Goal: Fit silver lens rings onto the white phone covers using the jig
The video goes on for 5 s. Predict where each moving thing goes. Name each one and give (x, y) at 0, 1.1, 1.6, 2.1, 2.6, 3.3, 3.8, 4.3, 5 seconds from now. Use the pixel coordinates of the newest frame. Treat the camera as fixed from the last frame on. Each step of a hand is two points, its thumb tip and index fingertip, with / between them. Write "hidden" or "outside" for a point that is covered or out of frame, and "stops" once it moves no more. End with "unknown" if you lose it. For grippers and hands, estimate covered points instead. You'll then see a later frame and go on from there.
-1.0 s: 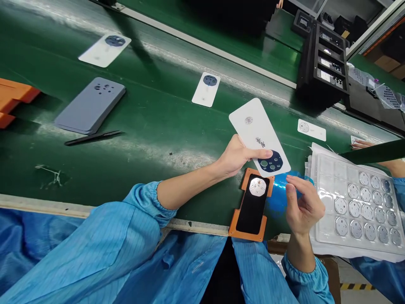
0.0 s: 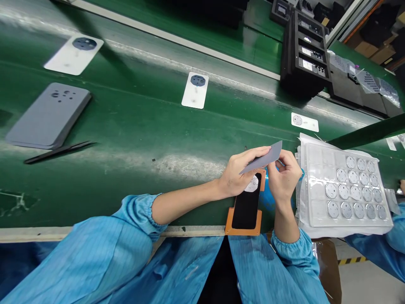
white phone back cover: (263, 158) (262, 200) (257, 201) (250, 199) (250, 196) (286, 191) (299, 105) (302, 125) (302, 125)
silver lens ring: (251, 183) hidden hidden hidden hidden hidden (280, 105) (288, 123) (288, 123)
left hand: (266, 164)/(273, 151) (241, 195)/(261, 186) (239, 196)/(252, 191) (237, 203)/(248, 187) (235, 210)/(245, 194) (272, 188)/(273, 191) (260, 114)/(253, 100) unknown
right hand: (271, 155)/(268, 156) (281, 189)/(283, 192) (266, 198)/(254, 187) (259, 199)/(249, 182) (261, 210)/(253, 190) (292, 190)/(294, 187) (273, 118)/(275, 117) (314, 178)/(314, 171) (328, 194)/(328, 188)

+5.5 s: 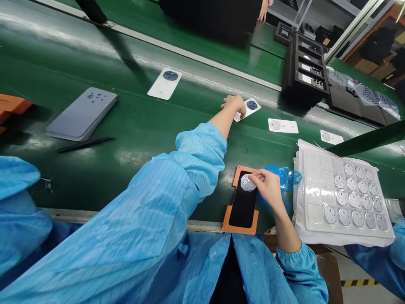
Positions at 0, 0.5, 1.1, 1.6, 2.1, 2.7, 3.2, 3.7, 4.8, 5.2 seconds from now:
white phone back cover: (247, 109) (250, 102) (280, 158) (264, 146) (262, 156) (253, 146) (259, 157) (244, 173) (246, 201) (246, 199)
left hand: (253, 119)/(237, 98) (247, 110)/(245, 101) (280, 162)/(275, 164) (266, 153)/(268, 156) (265, 162)/(272, 159) (252, 150)/(256, 151) (255, 162)/(260, 158) (234, 182)/(246, 173) (234, 201)/(246, 186) (232, 206)/(245, 193)
right hand: (249, 175)/(251, 180) (253, 189)/(249, 185) (270, 170)/(271, 166) (276, 165)/(279, 164) (274, 162)/(271, 161) (279, 169)/(277, 169) (278, 168)/(275, 169) (284, 187)/(286, 196) (257, 199)/(248, 182) (257, 211)/(250, 189)

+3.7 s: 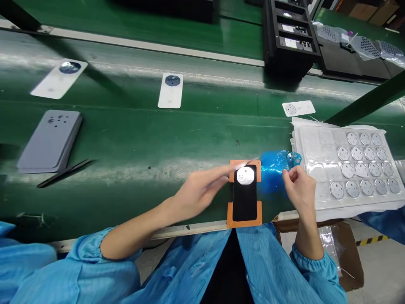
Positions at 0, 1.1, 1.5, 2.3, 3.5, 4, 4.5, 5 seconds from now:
white phone back cover: (231, 169) (245, 195) (244, 193) (273, 175) (274, 100) stops
white phone back cover: (170, 90) (170, 90) (170, 90) (170, 90) (210, 85) (206, 116) (208, 116) (188, 113)
silver lens ring: (343, 153) (343, 153) (343, 153) (343, 153) hidden (345, 152) (244, 173) (241, 174)
left hand: (224, 180)/(237, 167) (234, 195)/(244, 179) (233, 201)/(243, 186) (254, 177)/(257, 177) (229, 94)/(209, 73) (212, 110)/(209, 107) (228, 125)/(226, 118) (222, 124)/(219, 117)
right hand: (283, 172)/(287, 180) (257, 189)/(245, 174) (260, 201)/(248, 181) (287, 175)/(288, 174) (344, 154)/(345, 151) (342, 155)/(347, 150) (245, 183)/(237, 170) (238, 182)/(240, 171)

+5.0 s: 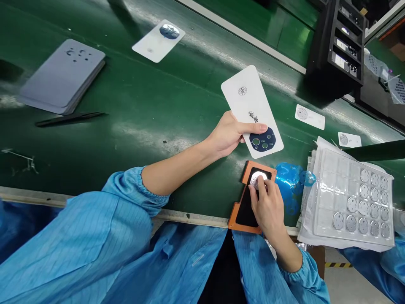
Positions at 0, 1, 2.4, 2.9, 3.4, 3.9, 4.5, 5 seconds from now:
white phone back cover: (252, 111) (252, 115) (281, 165) (286, 172) (288, 175) (287, 175) (255, 137) (261, 204)
left hand: (269, 130)/(262, 119) (269, 131)/(265, 118) (283, 173)/(297, 161) (281, 181)/(300, 162) (281, 185)/(302, 162) (281, 185)/(299, 162) (254, 152)/(259, 150) (249, 197)/(264, 193)
right hand: (252, 186)/(257, 176) (253, 187)/(259, 179) (288, 165)/(286, 165) (292, 167)/(288, 166) (291, 170)/(287, 166) (290, 168)/(286, 167) (295, 189)/(293, 196) (274, 202)/(264, 190)

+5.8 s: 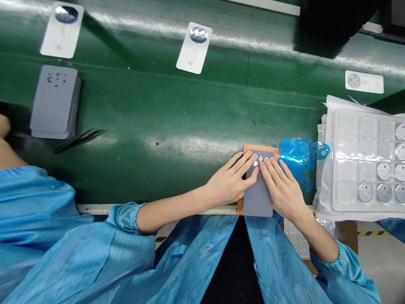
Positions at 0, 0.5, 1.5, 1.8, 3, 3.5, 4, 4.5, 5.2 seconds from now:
white phone back cover: (258, 184) (259, 184) (362, 66) (322, 64) stops
white phone back cover: (194, 48) (194, 48) (194, 48) (221, 49) hidden (217, 79) (235, 97) (269, 136) (275, 147)
silver lens ring: hidden hidden (315, 71) (305, 68) stops
silver lens ring: (384, 171) (384, 171) (384, 171) (384, 171) (370, 171) (260, 164) stops
left hand: (246, 183)/(258, 171) (243, 197)/(257, 179) (280, 73)/(269, 62) (246, 49)/(216, 40) unknown
right hand: (270, 185)/(259, 164) (273, 195)/(260, 177) (310, 80)/(314, 73) (283, 130)/(284, 126) (367, 171)/(374, 155) (260, 173)/(256, 163) (274, 165)/(268, 159) (283, 139)/(279, 141) (284, 139)/(280, 141)

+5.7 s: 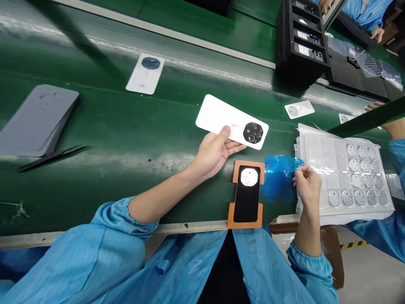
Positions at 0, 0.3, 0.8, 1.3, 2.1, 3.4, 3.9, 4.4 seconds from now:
white phone back cover: (232, 122) (224, 139) (250, 199) (248, 199) (247, 198) (307, 163) (278, 109) (278, 109)
white phone back cover: (146, 73) (146, 73) (146, 73) (146, 73) (146, 73) (146, 73) (187, 80) hidden
silver lens ring: (249, 177) (249, 177) hidden hidden hidden (286, 159) (268, 106) (268, 106)
left hand: (234, 124)/(241, 127) (238, 156)/(244, 154) (241, 193)/(252, 187) (237, 190)/(244, 183) (234, 207)/(243, 190) (273, 163)/(270, 166) (216, 92)/(191, 72) unknown
right hand: (294, 171)/(293, 173) (288, 179)/(291, 188) (263, 193)/(253, 181) (261, 191)/(251, 180) (260, 203)/(251, 185) (286, 169)/(280, 158) (268, 126)/(270, 130) (346, 199)/(347, 196)

